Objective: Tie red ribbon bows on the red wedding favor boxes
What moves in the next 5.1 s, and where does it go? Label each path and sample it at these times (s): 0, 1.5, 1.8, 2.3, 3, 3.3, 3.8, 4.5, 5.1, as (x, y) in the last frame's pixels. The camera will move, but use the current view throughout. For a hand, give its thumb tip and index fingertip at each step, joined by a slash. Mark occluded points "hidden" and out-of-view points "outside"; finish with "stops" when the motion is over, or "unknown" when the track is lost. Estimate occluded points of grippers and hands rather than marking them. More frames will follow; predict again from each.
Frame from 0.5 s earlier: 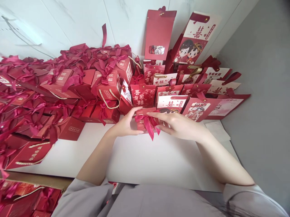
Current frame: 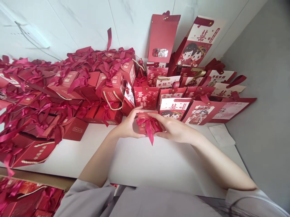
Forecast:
red favor box with ribbon bow: (148, 123) (147, 123) (148, 126) (147, 128) stops
left hand: (146, 138)/(145, 113) (146, 137)/(144, 112) (142, 140)/(145, 116) (147, 121)/(147, 122) (148, 128)/(149, 128) (148, 128)/(149, 128) (144, 125)/(138, 128) (146, 123)/(135, 126) (148, 127)/(147, 127)
right hand: (156, 133)/(147, 114) (155, 132)/(148, 110) (162, 128)/(153, 116) (161, 128)/(162, 128) (156, 125)/(165, 129) (155, 123)/(164, 128) (158, 123)/(161, 126) (158, 127)/(164, 131) (158, 121)/(156, 118)

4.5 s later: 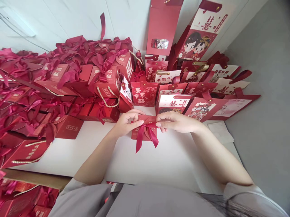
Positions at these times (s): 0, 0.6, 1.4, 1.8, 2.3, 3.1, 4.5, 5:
left hand: (143, 121)/(132, 125) (146, 125)/(144, 126) (144, 126)/(145, 127) (139, 124)/(136, 126) (145, 128)/(129, 128) (146, 127)/(132, 129) (146, 125)/(132, 128) (145, 133)/(141, 123)
right hand: (156, 126)/(162, 130) (156, 119)/(154, 116) (156, 118)/(154, 114) (146, 141)/(147, 139) (142, 148)/(145, 153) (148, 167)/(148, 160) (151, 145)/(156, 153) (160, 133)/(165, 136)

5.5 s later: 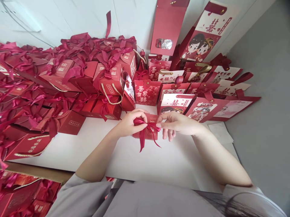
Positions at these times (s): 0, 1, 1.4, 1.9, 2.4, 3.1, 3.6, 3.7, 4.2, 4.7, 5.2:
left hand: (146, 125)/(145, 124) (144, 120)/(136, 127) (142, 120)/(136, 131) (139, 122)/(136, 129) (139, 124)/(141, 121) (146, 133)/(151, 121) (150, 136)/(158, 117) (150, 136)/(156, 110) (150, 135)/(153, 109) (150, 136)/(152, 110) (150, 136)/(153, 112)
right hand: (155, 128)/(159, 129) (154, 120)/(160, 123) (154, 116)/(161, 122) (156, 115)/(157, 118) (155, 114)/(155, 117) (156, 119)/(152, 116) (155, 117)/(154, 113) (159, 114)/(158, 109) (153, 132)/(161, 136) (151, 138)/(153, 142) (158, 145)/(160, 152)

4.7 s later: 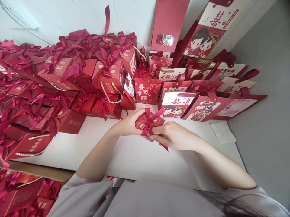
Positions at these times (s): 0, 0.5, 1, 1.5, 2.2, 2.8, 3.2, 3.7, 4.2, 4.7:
red favor box with ribbon bow: (149, 124) (150, 124) (148, 124) (147, 122) (145, 128) stops
left hand: (150, 136)/(153, 109) (150, 136)/(153, 111) (150, 132)/(150, 111) (149, 129)/(149, 107) (142, 140)/(151, 118) (142, 143)/(153, 117) (142, 141)/(153, 116) (142, 141)/(153, 117) (143, 140)/(151, 119) (143, 139)/(153, 119)
right hand: (152, 137)/(153, 142) (159, 145)/(160, 152) (157, 130)/(171, 144) (154, 140)/(160, 147) (162, 126)/(162, 126) (159, 122)/(165, 125) (158, 120)/(165, 123) (164, 112)/(162, 113) (153, 127)/(145, 127) (158, 119)/(154, 119)

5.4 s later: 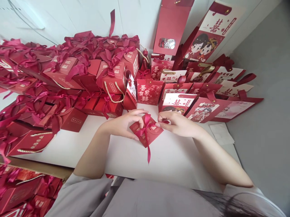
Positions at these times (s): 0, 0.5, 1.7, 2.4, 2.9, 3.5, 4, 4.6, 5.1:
left hand: (139, 142)/(140, 132) (138, 131)/(135, 133) (145, 118)/(148, 114) (141, 117)/(139, 114) (137, 124)/(139, 119) (141, 132)/(139, 130) (140, 128)/(140, 131) (137, 132)/(131, 146) (133, 139)/(131, 149)
right hand: (157, 124)/(163, 127) (157, 137)/(167, 135) (156, 116)/(156, 115) (149, 129)/(143, 126) (152, 120)/(146, 115) (153, 129)/(156, 127) (156, 128)/(157, 129) (150, 127)/(157, 128) (150, 126)/(156, 128)

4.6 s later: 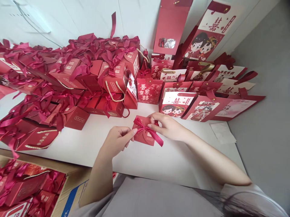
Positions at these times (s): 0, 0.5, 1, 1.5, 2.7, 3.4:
red favor box with ribbon bow: (145, 130) (144, 130) (142, 130) (148, 121) (156, 95) (146, 85)
left hand: (136, 129)/(130, 143) (133, 137)/(131, 146) (135, 142)/(131, 148) (125, 116)/(125, 108) (136, 84)/(137, 86) (137, 110)/(138, 65)
right hand: (150, 124)/(156, 126) (149, 124)/(155, 126) (144, 151)/(143, 114) (157, 134)/(151, 98) (164, 111)/(170, 62) (157, 109)/(188, 47)

